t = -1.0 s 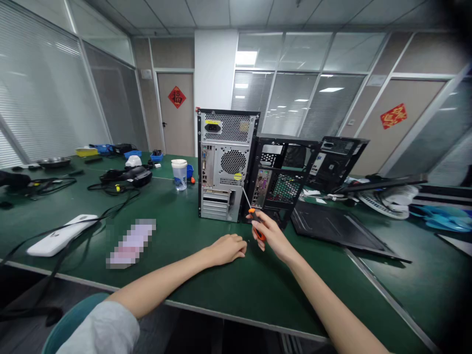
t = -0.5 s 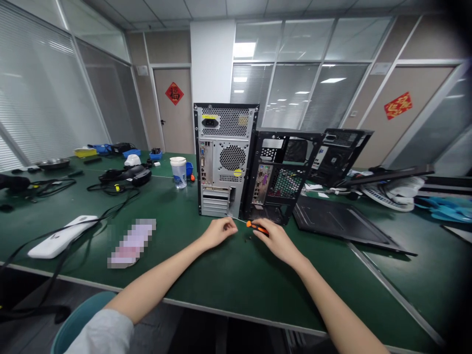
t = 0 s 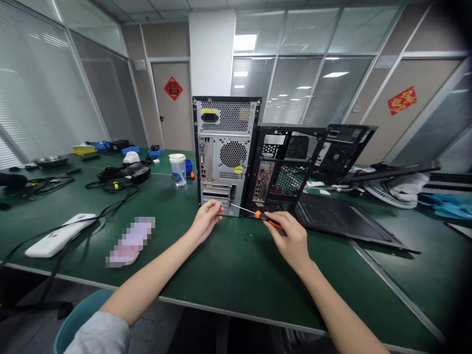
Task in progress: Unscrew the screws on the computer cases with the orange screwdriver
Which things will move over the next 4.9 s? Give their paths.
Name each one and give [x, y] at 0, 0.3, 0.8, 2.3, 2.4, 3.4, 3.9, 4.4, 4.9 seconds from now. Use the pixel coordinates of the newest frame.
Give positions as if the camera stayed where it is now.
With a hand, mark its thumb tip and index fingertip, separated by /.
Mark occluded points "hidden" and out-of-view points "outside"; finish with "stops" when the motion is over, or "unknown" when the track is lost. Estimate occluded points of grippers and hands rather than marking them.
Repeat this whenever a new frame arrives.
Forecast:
orange and black screwdriver: [259, 215] [256, 218] [254, 219] [252, 221] [251, 222] [249, 236] stops
left hand: [221, 204]/[219, 207] [221, 205]/[219, 208] [223, 205]/[220, 210] [226, 207]/[222, 212] [226, 207]/[223, 212] [235, 235]/[237, 233] [236, 235]/[238, 232] [236, 227]/[237, 225] [230, 159]/[236, 157]
right hand: [267, 223]/[264, 216] [266, 226]/[261, 218] [265, 227]/[258, 219] [259, 226]/[254, 219] [256, 228]/[254, 223] [244, 233]/[250, 237] [245, 232]/[249, 236] [245, 231]/[250, 235] [246, 231]/[246, 234]

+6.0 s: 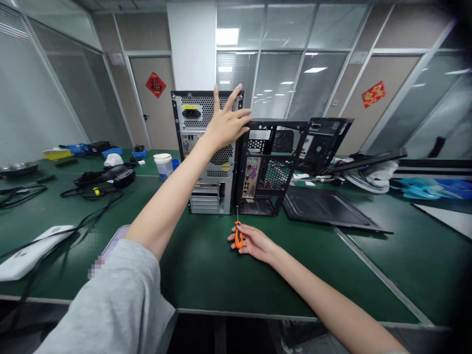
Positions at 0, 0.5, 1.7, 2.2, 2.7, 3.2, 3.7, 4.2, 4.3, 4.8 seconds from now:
right hand: [237, 227]/[234, 229] [233, 228]/[236, 233] [239, 232]/[234, 228] [241, 230]/[236, 228] [235, 233]/[242, 233] [237, 234]/[240, 232] [238, 234]/[236, 230] [241, 233]/[242, 227] [242, 230]/[243, 228] [236, 234]/[246, 230]

